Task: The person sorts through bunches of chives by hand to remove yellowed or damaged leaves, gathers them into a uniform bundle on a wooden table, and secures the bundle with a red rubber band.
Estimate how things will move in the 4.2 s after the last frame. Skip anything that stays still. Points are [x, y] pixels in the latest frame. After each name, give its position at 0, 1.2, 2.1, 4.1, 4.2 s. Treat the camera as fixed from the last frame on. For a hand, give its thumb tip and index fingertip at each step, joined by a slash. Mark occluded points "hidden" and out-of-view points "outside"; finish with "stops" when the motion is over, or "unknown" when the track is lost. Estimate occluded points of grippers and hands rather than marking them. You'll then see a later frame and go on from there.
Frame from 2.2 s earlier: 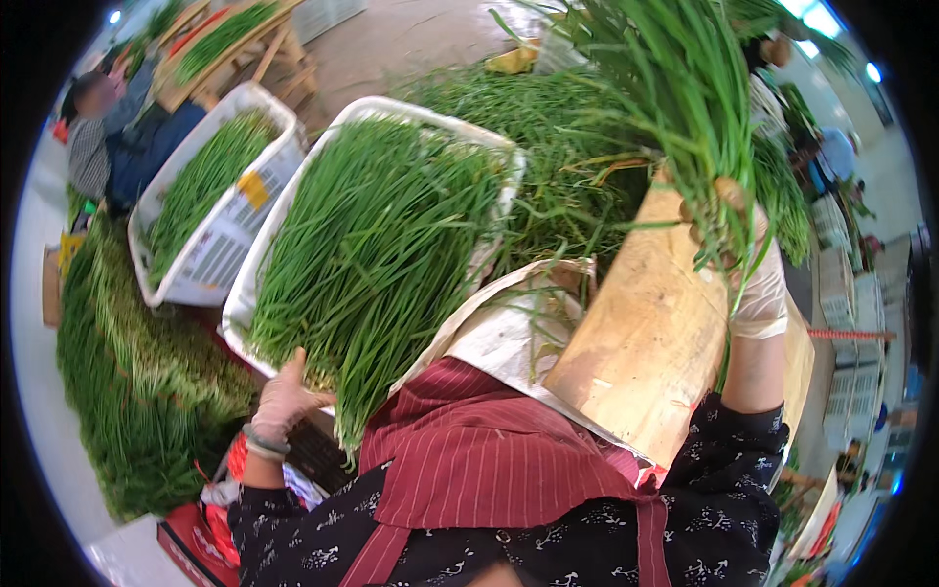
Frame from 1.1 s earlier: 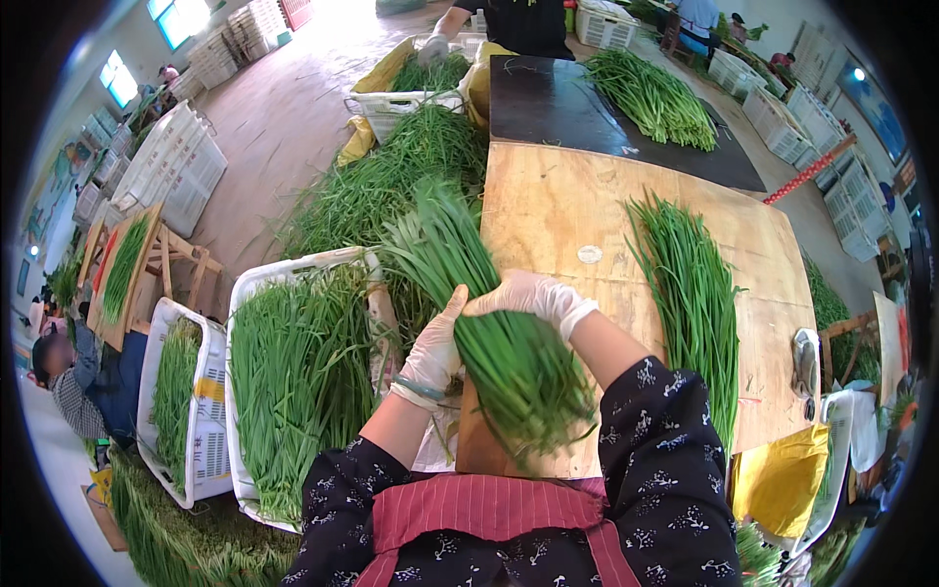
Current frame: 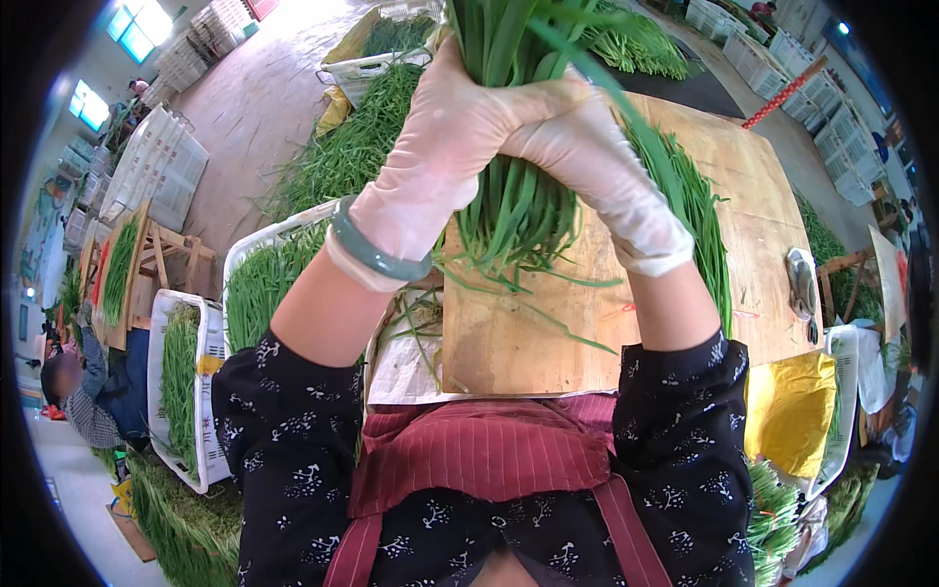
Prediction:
bunch of green chives: [516, 117] [294, 146] [209, 222] stops
left hand: [592, 101]/[543, 30] [145, 32]/outside [92, 189]/[98, 157] [115, 231]/[112, 201] [114, 230]/[110, 203]
right hand: [468, 134]/[477, 89] [452, 116]/[433, 150] [448, 222]/[436, 237] [412, 116]/[405, 126] [431, 112]/[419, 119]

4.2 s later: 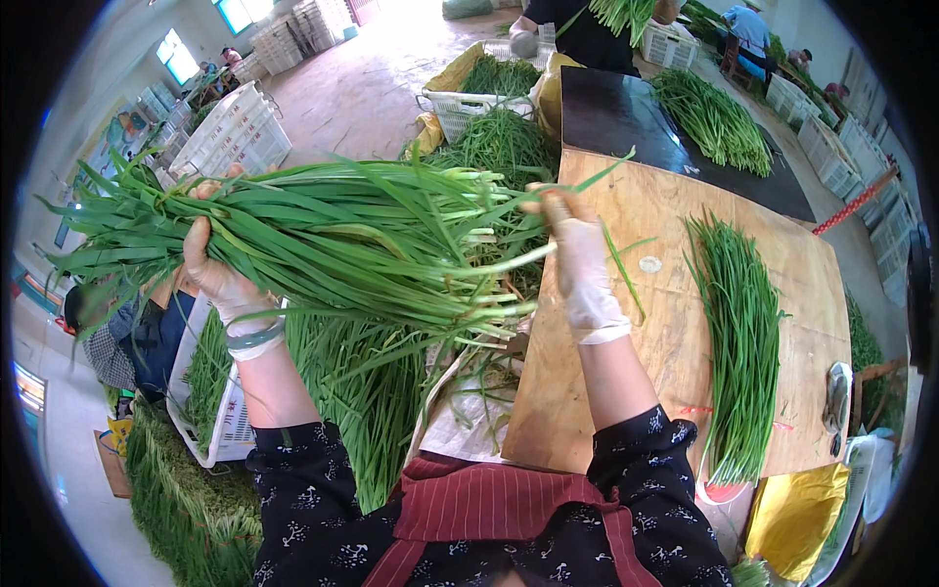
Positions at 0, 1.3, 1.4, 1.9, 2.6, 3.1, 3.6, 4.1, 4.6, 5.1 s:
bunch of green chives: [308, 238] [305, 262] [300, 268] [299, 312] [297, 316] [321, 319] [355, 322] [346, 300] [339, 281] [320, 257]
left hand: [197, 220]/[197, 188] [175, 267]/[183, 236] [170, 278]/[176, 246] [163, 311]/[167, 300] [183, 281]/[191, 272] [190, 296]/[187, 271] [237, 253]/[242, 230] [242, 253]/[254, 228] [233, 258]/[247, 233] [238, 235]/[256, 210]
right hand: [552, 191]/[537, 192] [642, 231]/[626, 236] [626, 216]/[612, 217] [517, 274]/[502, 274] [485, 226]/[468, 218] [471, 193]/[447, 202] [497, 328]/[452, 290] [447, 330]/[426, 313] [531, 343]/[529, 361] [406, 266]/[409, 247]

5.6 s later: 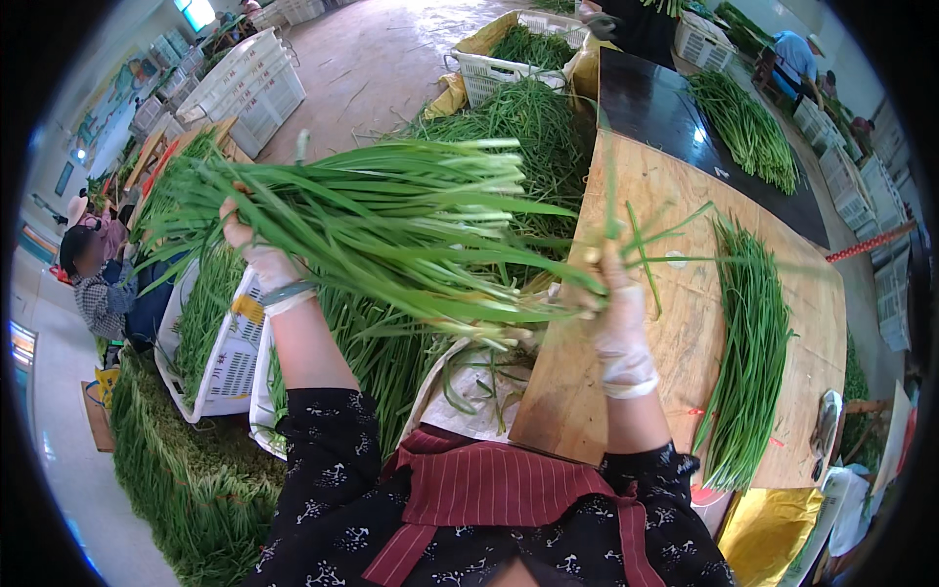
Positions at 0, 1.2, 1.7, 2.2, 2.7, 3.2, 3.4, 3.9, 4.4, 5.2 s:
bunch of green chives: [349, 223] [325, 114] [427, 167] [387, 236] [391, 235] [395, 256] [394, 262] [372, 271] [433, 291] [391, 263]
left hand: [228, 201]/[244, 182] [325, 82]/[310, 77] [400, 71]/[417, 54] [272, 150]/[290, 129] [287, 178]/[299, 152] [284, 191]/[299, 175] [286, 195]/[300, 175] [251, 218]/[269, 208] [363, 193]/[389, 166] [271, 211]/[282, 195]
right hand: [613, 238]/[593, 249] [427, 193]/[451, 76] [436, 200]/[433, 161] [559, 265]/[535, 206] [563, 229]/[542, 198] [631, 237]/[606, 229] [686, 256]/[669, 266] [791, 250]/[776, 252] [597, 124]/[566, 147] [640, 209]/[625, 183]

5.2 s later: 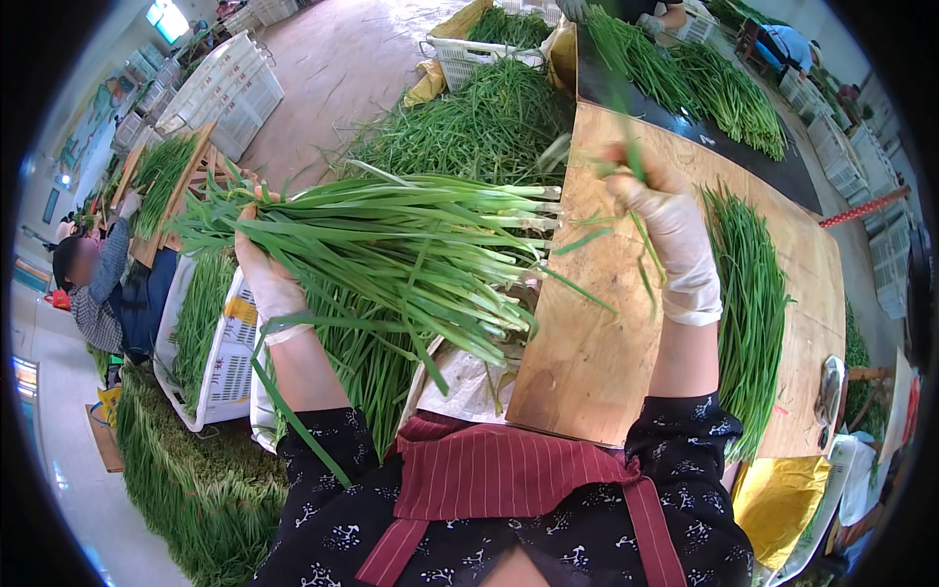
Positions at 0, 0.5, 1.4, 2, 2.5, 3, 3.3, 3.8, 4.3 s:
left hand: [251, 209]/[260, 192] [236, 209]/[251, 189] [252, 229]/[264, 217] [250, 246]/[263, 236] [253, 247]/[262, 237] [252, 246]/[261, 236] [257, 244]/[264, 234] [263, 235]/[277, 223] [256, 246]/[269, 238]
right hand: [621, 173]/[604, 148] [512, 163]/[505, 167] [507, 179]/[499, 170] [604, 126]/[600, 110] [509, 186]/[514, 160] [574, 159]/[579, 147] [497, 269]/[479, 215] [523, 168]/[516, 159] [699, 187]/[695, 181]

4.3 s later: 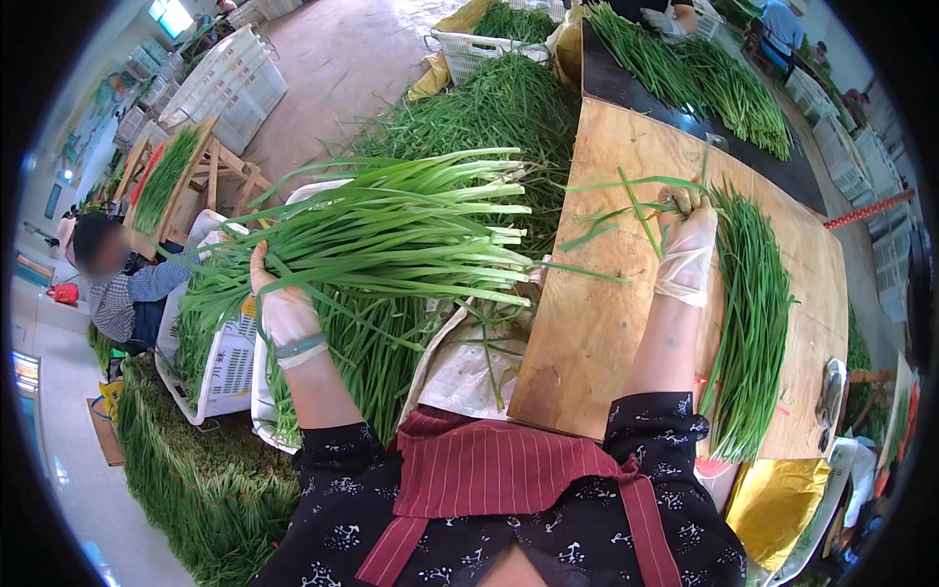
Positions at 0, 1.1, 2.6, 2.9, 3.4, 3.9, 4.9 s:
bunch of green chives: [370, 235] [363, 235] [384, 248] [395, 267] [385, 281] [385, 272] [378, 246]
left hand: [256, 242]/[269, 235] [256, 245]/[267, 237] [266, 255]/[281, 239] [274, 252]/[286, 228] [281, 235]/[300, 203] [251, 253]/[272, 225] [257, 264]/[275, 242]
right hand: [699, 182]/[695, 176] [654, 196]/[635, 202] [721, 154]/[706, 152] [573, 87]/[543, 97] [478, 179]/[459, 192] [640, 154]/[617, 148] [538, 180]/[530, 172]

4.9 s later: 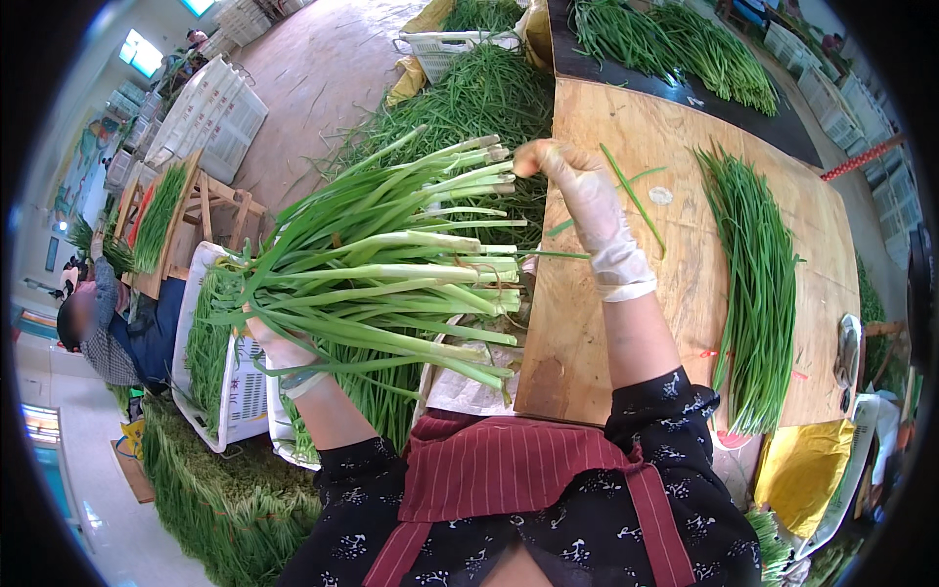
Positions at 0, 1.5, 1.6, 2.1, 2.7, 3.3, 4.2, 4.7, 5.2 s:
bunch of green chives: [367, 257] [367, 264] [368, 264] [383, 264] [369, 202] [355, 211] [359, 218] [369, 225] [369, 255]
left hand: [251, 291]/[266, 267] [248, 276]/[261, 262] [248, 274]/[261, 260] [257, 262]/[270, 246] [303, 264]/[279, 254] [292, 270]/[274, 260] [291, 272]/[283, 262] [267, 280]/[276, 263] [264, 287]/[274, 264]
right hand: [510, 170]/[503, 163] [461, 193]/[458, 173] [459, 194]/[455, 173] [466, 192]/[455, 180] [471, 233]/[457, 232] [645, 177]/[625, 171] [651, 154]/[630, 155] [450, 245]/[452, 231] [562, 204]/[538, 209]

